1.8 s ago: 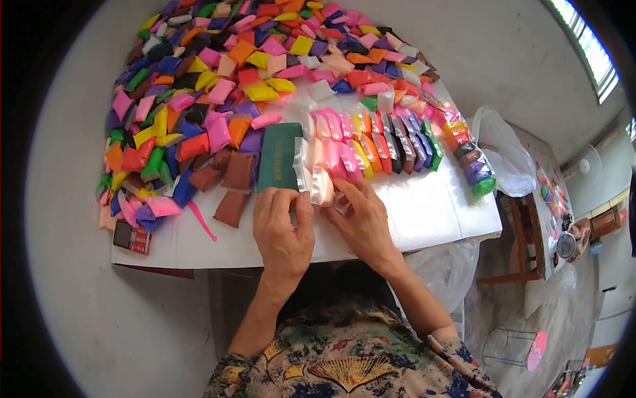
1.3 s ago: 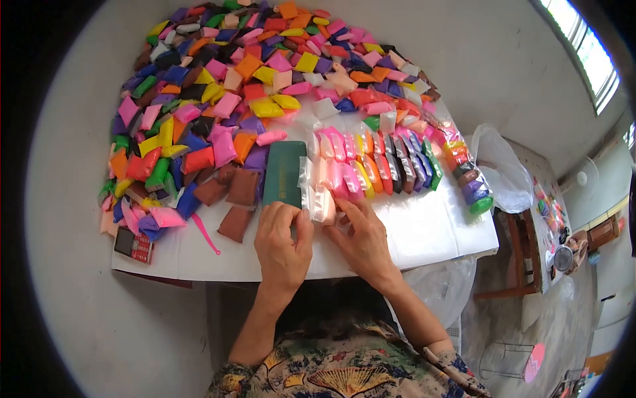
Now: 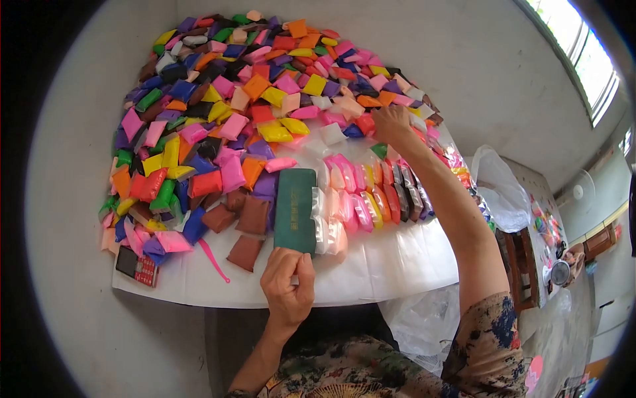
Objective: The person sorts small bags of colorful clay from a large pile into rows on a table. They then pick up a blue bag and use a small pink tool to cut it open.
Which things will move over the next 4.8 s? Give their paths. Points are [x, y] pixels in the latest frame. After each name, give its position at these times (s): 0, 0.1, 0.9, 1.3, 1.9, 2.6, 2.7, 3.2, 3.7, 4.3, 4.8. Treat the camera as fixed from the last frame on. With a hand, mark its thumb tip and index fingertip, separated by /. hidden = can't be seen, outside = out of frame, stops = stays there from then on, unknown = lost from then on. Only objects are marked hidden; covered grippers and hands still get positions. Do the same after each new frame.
light pink clay bag: hidden hidden [376, 279] [384, 279] [388, 275] [379, 259] [365, 248] [352, 237] stops
left hand: [304, 256]/[303, 266] [304, 257]/[303, 266] [319, 265]/[319, 270] [366, 300]/[367, 284] [370, 294]/[372, 291] [340, 282]/[344, 273] [329, 277]/[334, 269] [326, 275]/[329, 267] [328, 271]/[329, 268] [328, 271]/[328, 267] [334, 271]/[331, 269]
right hand: [377, 129]/[380, 123] [384, 122]/[383, 119] [364, 302]/[381, 268] [378, 302]/[392, 268] [393, 295]/[399, 293] [374, 271]/[385, 263] [364, 264]/[376, 258] [352, 256]/[364, 253] [355, 259]/[365, 250] [354, 256]/[364, 247] [390, 233]/[399, 227]

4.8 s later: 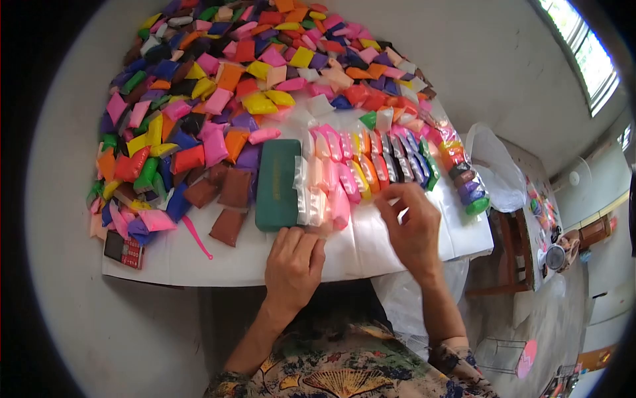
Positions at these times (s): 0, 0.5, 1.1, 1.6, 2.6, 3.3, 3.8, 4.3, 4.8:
hot pink clay bag: [291, 85] [291, 85] [316, 81] [355, 249] [365, 253] [371, 251] [369, 218] [353, 205] [353, 206]
left hand: [319, 243]/[315, 241] [316, 245]/[315, 243] [313, 245]/[309, 244] [313, 246]/[313, 246] [352, 274]/[351, 259] [350, 272]/[356, 267] [339, 253]/[341, 240] [336, 254]/[340, 243] [340, 264]/[340, 255]
right hand: [378, 202]/[387, 196] [326, 88]/[323, 77] [329, 88]/[327, 73] [351, 274]/[359, 242] [380, 272]/[387, 262] [378, 277]/[388, 269] [363, 232]/[380, 227] [358, 226]/[366, 212] [363, 226]/[374, 211]

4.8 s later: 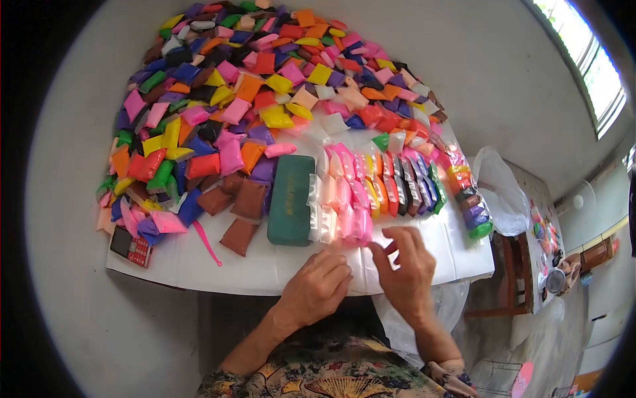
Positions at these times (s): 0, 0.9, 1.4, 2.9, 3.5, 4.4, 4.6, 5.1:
yellow clay bag: [275, 117] [310, 119] [400, 253] [404, 260] [388, 236] [380, 227] stops
left hand: [346, 280]/[347, 272] [341, 275]/[343, 266] [344, 275]/[346, 268] [390, 281]/[391, 274] [371, 272]/[376, 257] [355, 279]/[360, 265] [357, 276]/[360, 265] [352, 274]/[355, 265]
right hand: [371, 246]/[383, 232] [310, 135]/[309, 100] [393, 262]/[413, 232] [410, 271]/[420, 257] [386, 250]/[399, 211] [395, 244]/[399, 219] [364, 215]/[362, 195] [252, 136]/[256, 132]

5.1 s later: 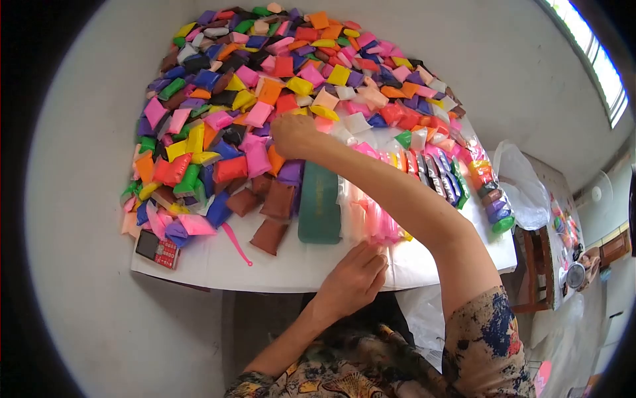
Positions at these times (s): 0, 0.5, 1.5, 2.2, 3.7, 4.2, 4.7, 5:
orange clay bag: [276, 159] [437, 256] [434, 260] [439, 264] [416, 219] stops
red clay bag: [286, 103] [286, 103] [286, 103] [286, 103] [286, 103] [286, 103] [285, 100] [393, 132]
left hand: [381, 270]/[384, 261] [382, 276]/[383, 270] [413, 270]/[416, 257] [421, 277]/[423, 272] [404, 269]/[404, 263] stops
right hand: [277, 138]/[281, 134] [454, 233]/[456, 236] [436, 283]/[453, 265] [438, 284]/[449, 280] [430, 238]/[435, 218] [301, 109]/[305, 100] [291, 99]/[288, 90] [400, 124]/[395, 112]

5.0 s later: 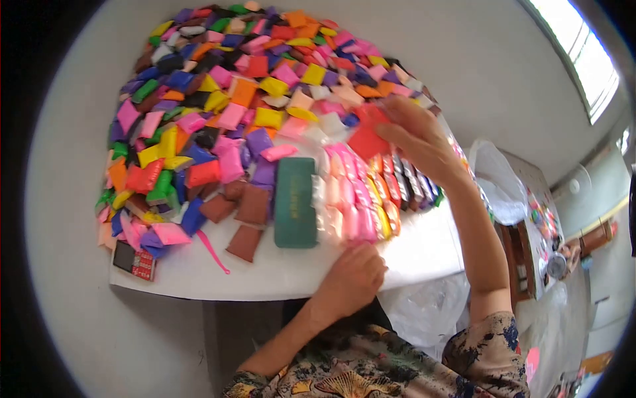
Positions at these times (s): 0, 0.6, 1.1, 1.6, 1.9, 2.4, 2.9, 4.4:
red clay bag: [370, 132] [421, 255] [415, 259] [429, 254] [429, 254] [434, 245] [403, 219] [401, 217]
left hand: [383, 271]/[380, 266] [382, 270]/[384, 265] [402, 265]/[404, 255] [409, 263]/[410, 261] [411, 270]/[413, 266] [401, 264]/[408, 248] [396, 265]/[401, 252] [390, 266]/[391, 255]
right hand: [378, 125]/[372, 112] [422, 266]/[431, 241] [413, 274]/[421, 245] [427, 272]/[434, 271] [430, 277]/[438, 270] [432, 250]/[441, 237] [408, 236]/[416, 215] [419, 159]/[421, 154]

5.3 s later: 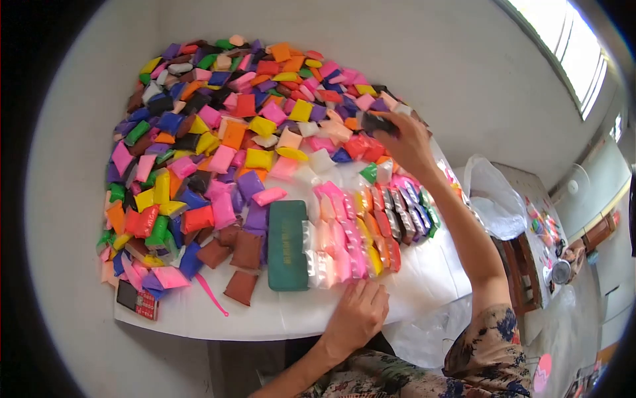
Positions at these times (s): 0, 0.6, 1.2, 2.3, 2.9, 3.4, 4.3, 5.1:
black clay bag: [377, 123] [395, 283] [411, 290] [418, 289] [401, 249] [399, 249] [401, 253] hidden
left hand: [384, 301]/[380, 295] [385, 301]/[384, 295] [404, 316]/[402, 303] [407, 315]/[408, 307] [396, 306]/[398, 295] [379, 309]/[381, 303] [370, 314]/[368, 307] [366, 323]/[367, 307]
right hand: [377, 135]/[380, 121] [391, 308]/[405, 274] [424, 306]/[434, 277] [421, 306]/[429, 291] [408, 270]/[411, 246] [407, 270]/[410, 249] [259, 159]/[256, 149] [188, 125]/[195, 118]

